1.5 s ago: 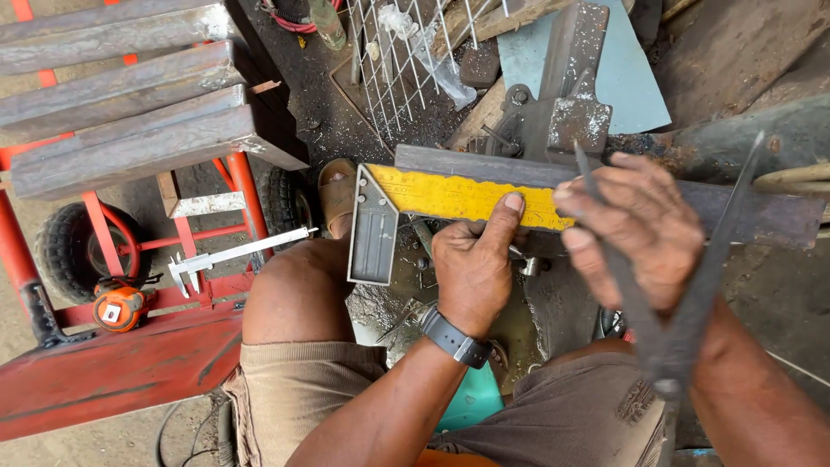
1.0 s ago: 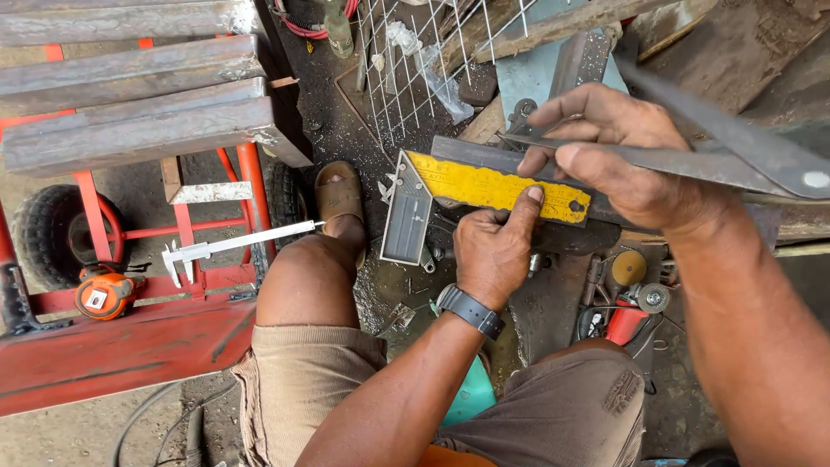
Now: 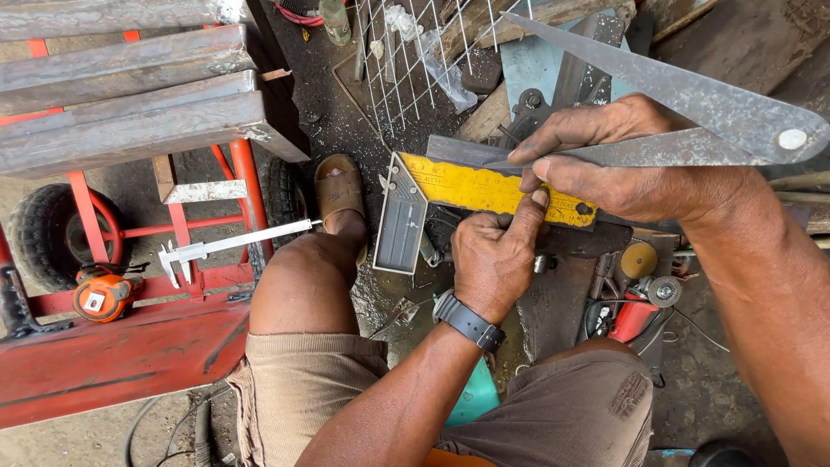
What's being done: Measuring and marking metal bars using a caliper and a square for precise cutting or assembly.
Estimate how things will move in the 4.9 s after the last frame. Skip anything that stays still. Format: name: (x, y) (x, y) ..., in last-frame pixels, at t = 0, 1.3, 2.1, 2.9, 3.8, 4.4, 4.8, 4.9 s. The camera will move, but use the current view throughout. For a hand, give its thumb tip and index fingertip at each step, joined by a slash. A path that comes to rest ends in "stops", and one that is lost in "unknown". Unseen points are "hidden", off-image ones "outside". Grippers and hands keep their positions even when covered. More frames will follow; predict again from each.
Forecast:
yellow try square: (464, 189) (467, 192) (462, 192) (400, 310) (168, 271) (183, 221) (241, 262) (238, 274)
steel divider caliper: (713, 127) (775, 176) (697, 159) (725, 461) (606, 442) (577, 402) (593, 365) (591, 368)
left hand: (541, 196)/(512, 260) (542, 193)/(537, 252) (538, 196)/(521, 263) (467, 336)/(432, 379) (266, 342)/(254, 263) (136, 251)/(159, 224) (203, 273)/(215, 253) (197, 279)/(210, 261)
right hand: (546, 169)/(517, 162) (593, 188)/(564, 173) (543, 176)/(515, 168) (636, 380)/(635, 357) (579, 404)/(579, 384) (556, 404)/(552, 377) (574, 392)/(573, 370) (573, 392)/(572, 370)

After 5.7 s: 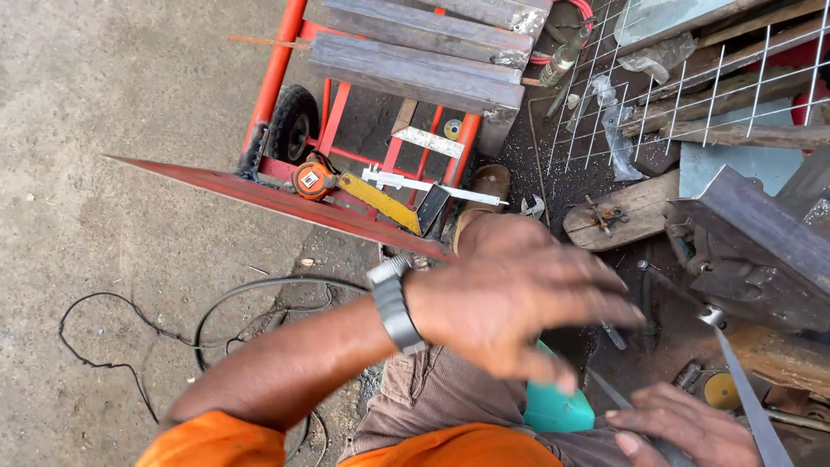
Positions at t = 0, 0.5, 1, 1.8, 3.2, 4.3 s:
steel divider caliper: (746, 409) (677, 274) (565, 188) (388, 219) (405, 215) (405, 215)
L-shaped welded steel angle bar: (772, 233) (772, 233) (772, 233) (772, 233) (768, 259) (778, 267)
steel vise handle: (677, 292) (677, 292) (677, 292) (677, 292) (673, 294) (737, 350)
left hand: (567, 377)/(625, 306) (500, 292)/(526, 263) (444, 244)/(458, 242) (335, 204)/(342, 213) (666, 283)/(631, 289) (770, 394)/(766, 361)
right hand: (619, 433)/(608, 416) (547, 313)/(513, 263) (486, 220)/(449, 201) (733, 373)/(725, 357) (814, 332)/outside (823, 332)/outside

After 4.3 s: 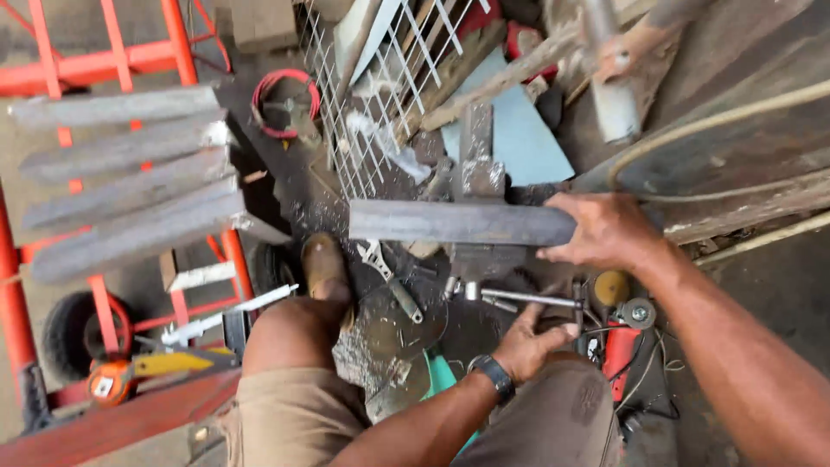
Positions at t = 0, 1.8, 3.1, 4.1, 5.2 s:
L-shaped welded steel angle bar: (493, 223) (229, 306) (152, 224) (161, 230) (130, 235)
steel vise handle: (525, 298) hidden (452, 294) stops
left hand: (560, 323)/(553, 291) (252, 319)/(278, 301) (163, 195)/(184, 205) (197, 217)/(204, 222) (146, 223)/(158, 213)
right hand: (545, 258)/(548, 211) (610, 316)/(610, 301) (479, 388)/(486, 348) (476, 388)/(480, 352) (424, 386)/(428, 354)

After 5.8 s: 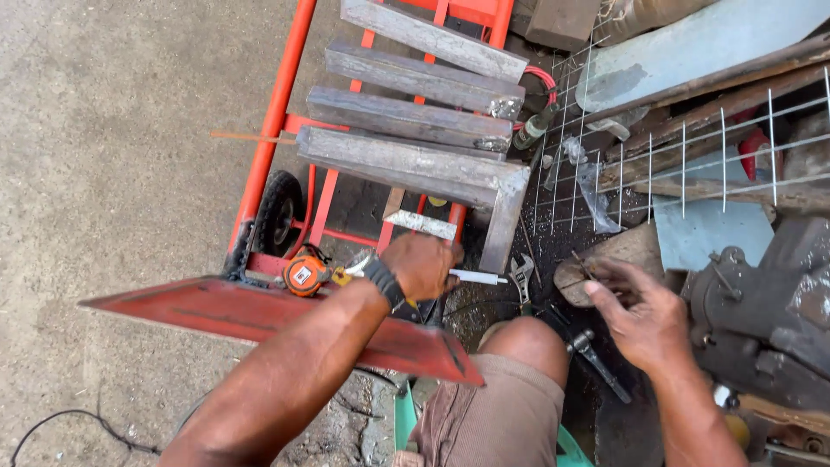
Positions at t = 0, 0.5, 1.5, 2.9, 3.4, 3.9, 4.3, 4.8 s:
L-shaped welded steel angle bar: (412, 161) (424, 146) (429, 142) (419, 145) stops
L-shaped welded steel angle bar: (423, 79) (423, 79) (423, 79) (414, 71) (460, 38) (614, 92) outside outside
left hand: (454, 269)/(442, 262) (459, 280)/(449, 261) (467, 281)/(453, 259) unknown
right hand: (590, 291)/(601, 265) (511, 233)/(528, 205) (523, 188)/(529, 163) (469, 109)/(476, 69) (527, 95)/(548, 45) (640, 204)/(718, 153) outside outside

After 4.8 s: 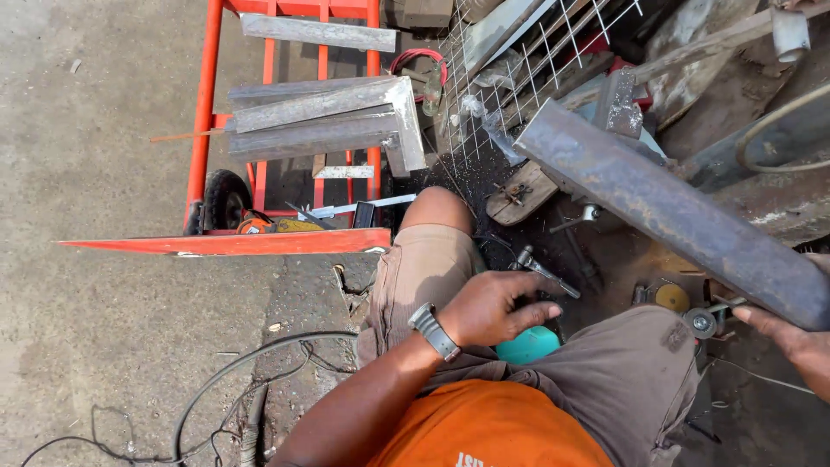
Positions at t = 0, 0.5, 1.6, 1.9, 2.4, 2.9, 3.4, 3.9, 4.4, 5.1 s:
L-shaped welded steel angle bar: (681, 214) (652, 240) (647, 162) (652, 171) (647, 174) (645, 174) (646, 173) (650, 173) (649, 174) (657, 164)
steel vise handle: (571, 223) (571, 223) (571, 223) (571, 223) (571, 223) (570, 221) (550, 223) (618, 235) (555, 253) (543, 227)
left hand: (552, 309)/(560, 291) (548, 276)/(550, 264) (582, 158)/(587, 154) (584, 164)/(587, 178) (576, 167)/(584, 177) (562, 188)/(570, 189) (530, 196)/(548, 207) (693, 257)/(687, 233) (541, 244)/(527, 224) (504, 187)/(517, 187)
right hand: (738, 312)/(779, 262) (725, 293)/(760, 244) (696, 209)/(718, 160) (704, 213)/(722, 166) (696, 214)/(709, 167) (694, 212)/(708, 166) (693, 212)/(709, 166) (697, 212)/(711, 166) (697, 210)/(712, 165) (699, 200)/(718, 153)

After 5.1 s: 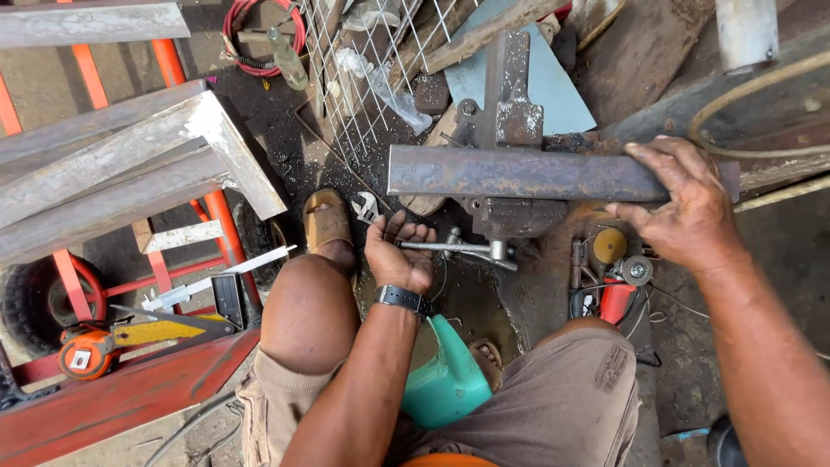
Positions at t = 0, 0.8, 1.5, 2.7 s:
L-shaped welded steel angle bar: (560, 174) (539, 172) stops
steel vise handle: (447, 246) (492, 250) (563, 245) (559, 238)
left hand: (385, 218)/(401, 215) (453, 241)/(435, 224) (526, 252)/(507, 238) (186, 317)/(192, 307)
right hand: (615, 212)/(633, 151) (596, 216)/(591, 216) (611, 207)/(612, 210) (667, 314)/(677, 304)

